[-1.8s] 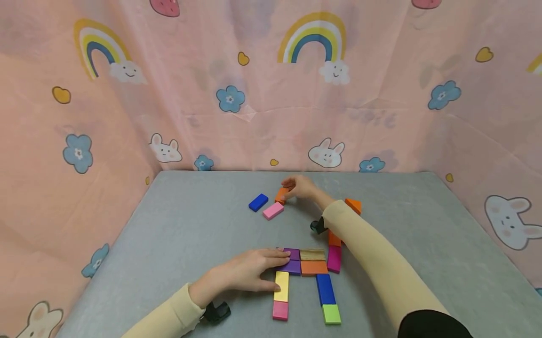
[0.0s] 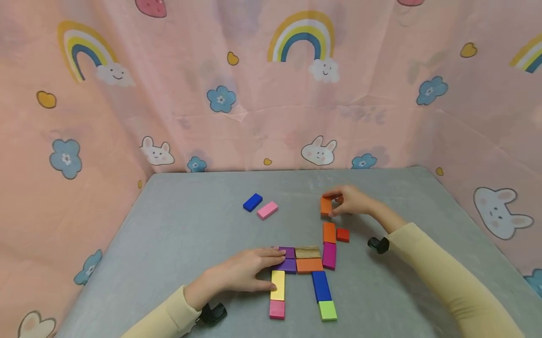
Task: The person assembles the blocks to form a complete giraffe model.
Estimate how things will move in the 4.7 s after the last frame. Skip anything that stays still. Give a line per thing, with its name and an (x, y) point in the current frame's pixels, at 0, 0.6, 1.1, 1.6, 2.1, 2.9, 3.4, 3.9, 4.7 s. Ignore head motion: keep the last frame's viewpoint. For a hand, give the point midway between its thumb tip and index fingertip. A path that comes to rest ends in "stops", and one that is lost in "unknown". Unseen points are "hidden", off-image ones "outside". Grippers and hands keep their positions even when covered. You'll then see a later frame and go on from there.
light pink rectangular block: (268, 210) (268, 210) (268, 210) (268, 210) (268, 210) (267, 211) (270, 214) (270, 215) (293, 204)
right hand: (332, 204) (334, 212) (334, 211) (329, 202) (291, 197) (277, 203) (277, 205) (278, 213) (300, 202)

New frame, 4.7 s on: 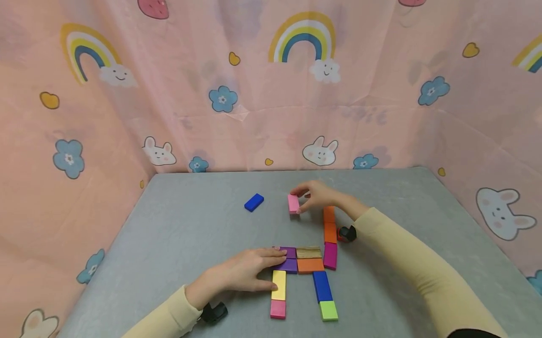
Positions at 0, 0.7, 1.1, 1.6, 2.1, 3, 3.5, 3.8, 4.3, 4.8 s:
light pink rectangular block: (294, 204) (326, 194) (329, 197) stops
small red square block: (344, 235) (344, 235) (344, 235) (344, 235) (344, 235) (344, 235) (344, 235) (343, 235) (343, 227) (331, 193)
right hand: (301, 202) (333, 192) (336, 194) (335, 195) (333, 195) (349, 213) (351, 233) (351, 235) (349, 226) (339, 193)

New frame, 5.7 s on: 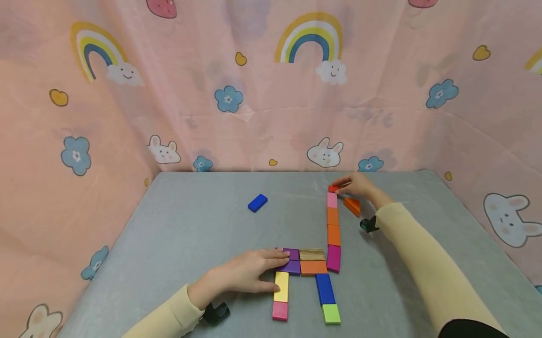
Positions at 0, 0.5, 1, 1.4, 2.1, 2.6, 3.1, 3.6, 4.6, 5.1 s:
orange triangular block: (353, 206) (353, 206) (353, 206) (353, 206) (351, 205) (355, 196) (352, 192) stops
right hand: (341, 188) (341, 187) (347, 185) (362, 200) (364, 208) (367, 197) (363, 192) (360, 191) (356, 207) (345, 234)

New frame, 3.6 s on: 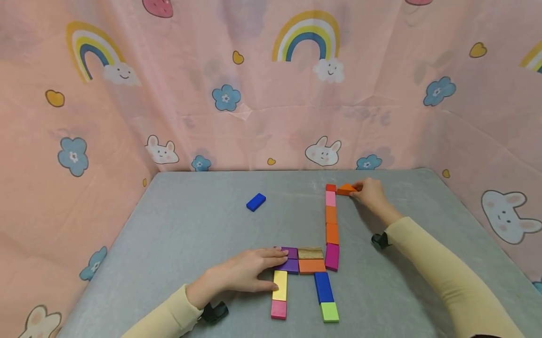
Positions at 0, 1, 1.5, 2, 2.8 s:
right hand: (358, 190) (354, 206) (343, 232) (341, 239) unknown

